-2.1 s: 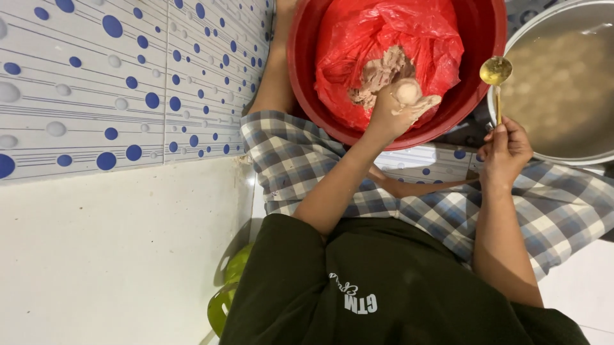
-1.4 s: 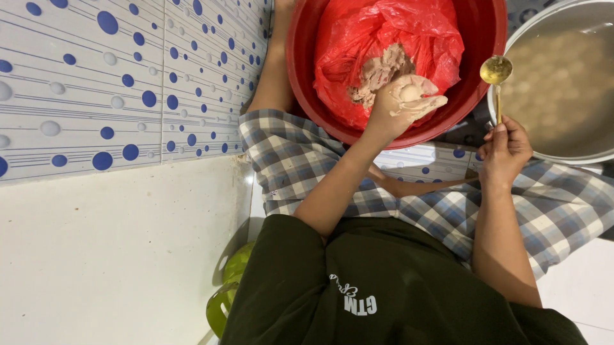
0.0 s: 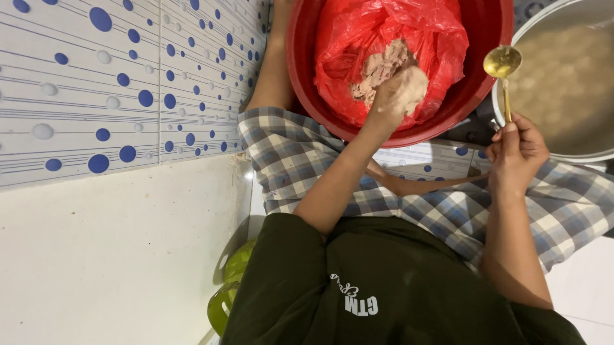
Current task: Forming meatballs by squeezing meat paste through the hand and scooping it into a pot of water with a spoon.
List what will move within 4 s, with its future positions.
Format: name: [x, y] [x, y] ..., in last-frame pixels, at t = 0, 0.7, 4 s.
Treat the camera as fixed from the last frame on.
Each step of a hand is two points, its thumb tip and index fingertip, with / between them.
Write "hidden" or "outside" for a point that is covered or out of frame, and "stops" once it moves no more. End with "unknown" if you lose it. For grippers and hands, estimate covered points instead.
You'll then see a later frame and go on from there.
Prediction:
gold metal spoon: [505, 79] [438, 78] hidden
left hand: [421, 78]/[426, 91] [436, 98]/[426, 89] [385, 112]/[367, 77]
right hand: [511, 123]/[509, 113] [479, 125]/[469, 110] unknown

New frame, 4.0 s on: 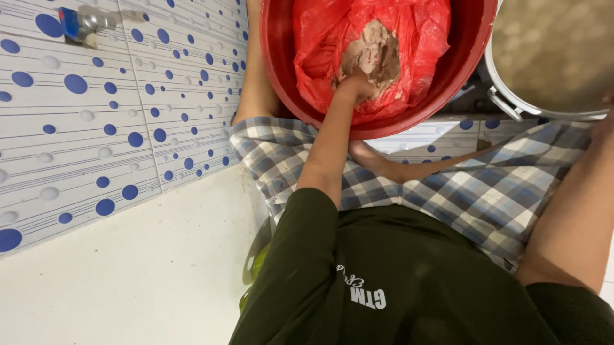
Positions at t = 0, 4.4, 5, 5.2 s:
lump of meat paste: [370, 56] [338, 88] stops
left hand: [378, 105]/[355, 70] [396, 47]/[401, 46] [409, 69]/[399, 74] [395, 53]/[402, 62]

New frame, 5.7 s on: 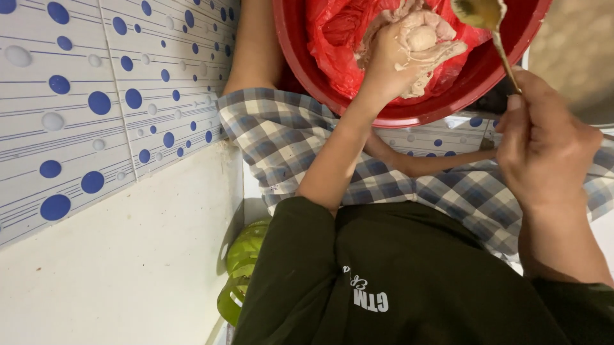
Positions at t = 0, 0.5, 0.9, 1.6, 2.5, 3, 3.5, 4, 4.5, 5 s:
gold metal spoon: [496, 34] [512, 31] [497, 31] [464, 29] outside outside outside outside outside outside
lump of meat paste: [393, 53] [393, 53] [393, 53] [393, 53] [393, 53] [483, 15] [437, 30] [467, 43] [448, 35] [456, 34]
pale meatball: [421, 38] [425, 29] [428, 21] [426, 13] outside hidden hidden hidden hidden hidden
left hand: [458, 51]/[447, 33] [421, 47]/[412, 55] [471, 34]/[452, 12] [452, 19]/[446, 18] [421, 33]/[407, 43] [406, 38]/[403, 21] [381, 57]/[385, 41] [410, 62]/[396, 50] [394, 42]/[400, 15] [411, 62]/[391, 44]
right hand: [523, 98]/[517, 71] [538, 88]/[528, 62] [521, 82]/[515, 60] [486, 71]/[480, 51] outside unknown

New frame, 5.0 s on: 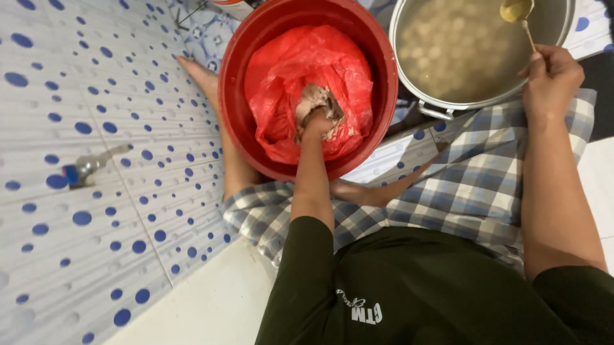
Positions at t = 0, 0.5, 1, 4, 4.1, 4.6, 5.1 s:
gold metal spoon: [524, 22] [527, 19] [527, 22] hidden hidden [386, 80] [374, 94]
lump of meat paste: [319, 105] [320, 108] [314, 110] [200, 181] stops
left hand: [345, 118]/[331, 112] [345, 120]/[334, 111] [329, 124]/[323, 114] [311, 120]/[294, 108] [309, 121]/[290, 110] [278, 119]/[295, 136] [317, 113]/[299, 98]
right hand: [538, 55]/[529, 48] [540, 51]/[531, 45] [543, 56]/[534, 48] [541, 85]/[529, 85] [541, 85]/[529, 85] [407, 112]/[403, 105] [397, 124]/[394, 118]

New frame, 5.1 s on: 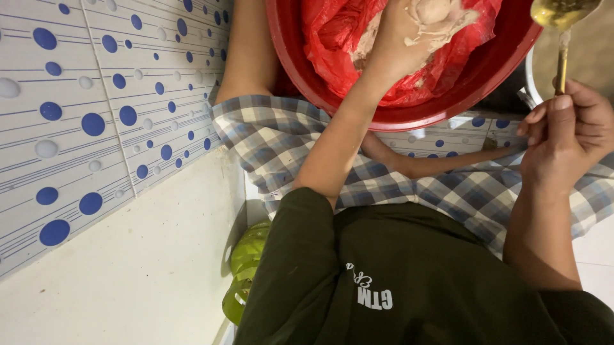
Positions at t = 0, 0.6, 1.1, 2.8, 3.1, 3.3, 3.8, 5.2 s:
gold metal spoon: [564, 38] [547, 39] [503, 29] hidden hidden hidden hidden outside
lump of meat paste: [374, 46] [374, 46] [374, 46] [389, 31] [395, 25] [389, 22] [398, 19] [386, 23]
left hand: [467, 23]/outside [457, 16]/outside [473, 26]/[476, 13] [367, 45]/[380, 48] [377, 48]/[381, 46] [383, 56]/[379, 39] outside/[364, 19] [404, 34]/[391, 17]
right hand: [564, 95]/[559, 85] [554, 99]/[553, 86] [525, 69]/[519, 53] unknown

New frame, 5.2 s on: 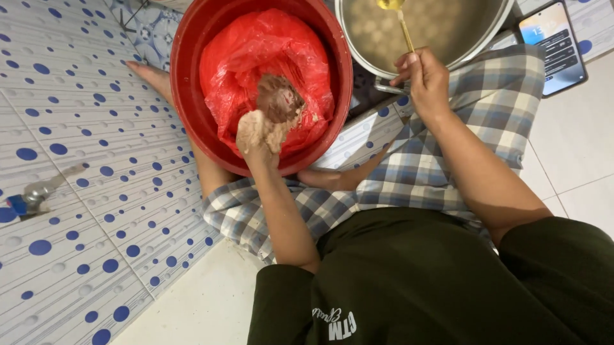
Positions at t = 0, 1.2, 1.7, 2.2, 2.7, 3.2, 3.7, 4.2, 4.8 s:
gold metal spoon: [400, 15] [482, 4] [447, 10] [413, 16] [380, 22] [260, 88] [278, 95] [386, 3] hidden
pale meatball: hidden [239, 118] [249, 111] [259, 105] [263, 99] [268, 94] [278, 93] [372, 3] hidden
left hand: [262, 114]/[254, 108] [265, 108]/[252, 110] [254, 102]/[258, 93] [283, 97]/[272, 98] [290, 87]/[280, 81] [291, 87]/[278, 79] [298, 94]/[293, 94] [290, 94]/[285, 105] [286, 90]/[280, 93]
right hand: [413, 54]/[403, 65] [480, 21]/[470, 31] [482, 27]/[476, 27] [483, 30]/[469, 32] [412, 51]/[407, 60] [304, 101]/[292, 96] [310, 104]/[304, 102] [419, 24]/[411, 26] outside

